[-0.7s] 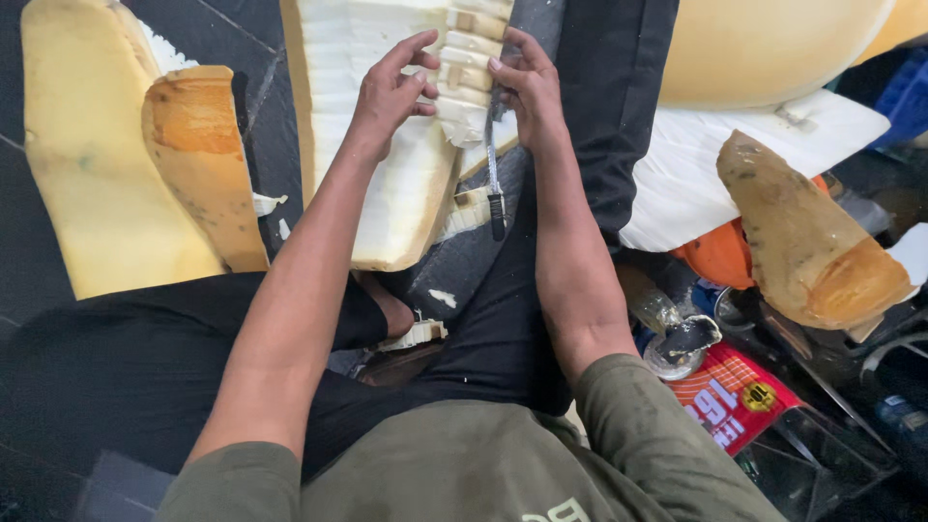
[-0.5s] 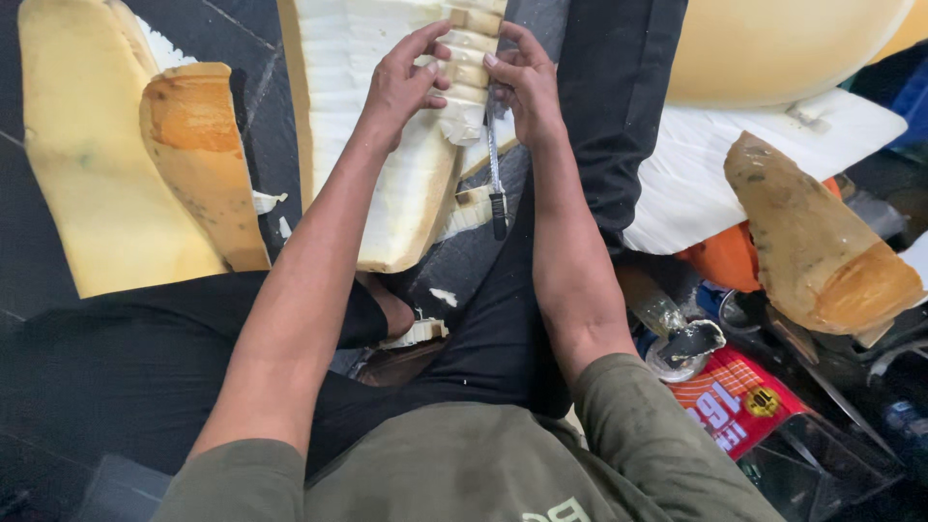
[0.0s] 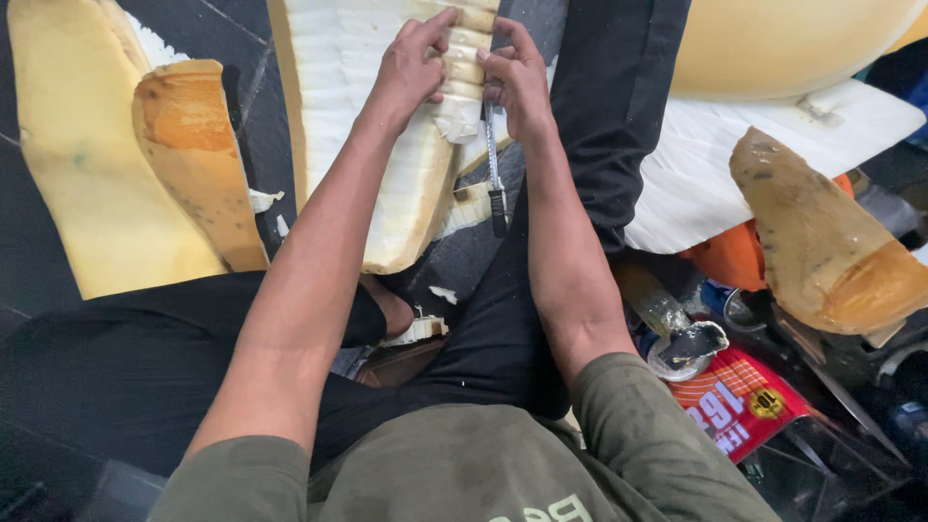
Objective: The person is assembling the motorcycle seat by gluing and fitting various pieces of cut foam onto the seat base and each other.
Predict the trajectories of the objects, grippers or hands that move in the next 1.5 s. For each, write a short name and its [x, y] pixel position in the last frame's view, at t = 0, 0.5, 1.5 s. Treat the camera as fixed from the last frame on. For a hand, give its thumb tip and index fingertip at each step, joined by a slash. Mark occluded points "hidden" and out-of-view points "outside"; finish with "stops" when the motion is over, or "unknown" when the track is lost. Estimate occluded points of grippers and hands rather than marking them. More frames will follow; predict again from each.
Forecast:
left hand: [435, 72]/[469, 9] [386, 38]/outside [435, 88]/[458, 8]
right hand: [471, 48]/[475, 17] [498, 46]/[509, 16] [470, 53]/[485, 15]

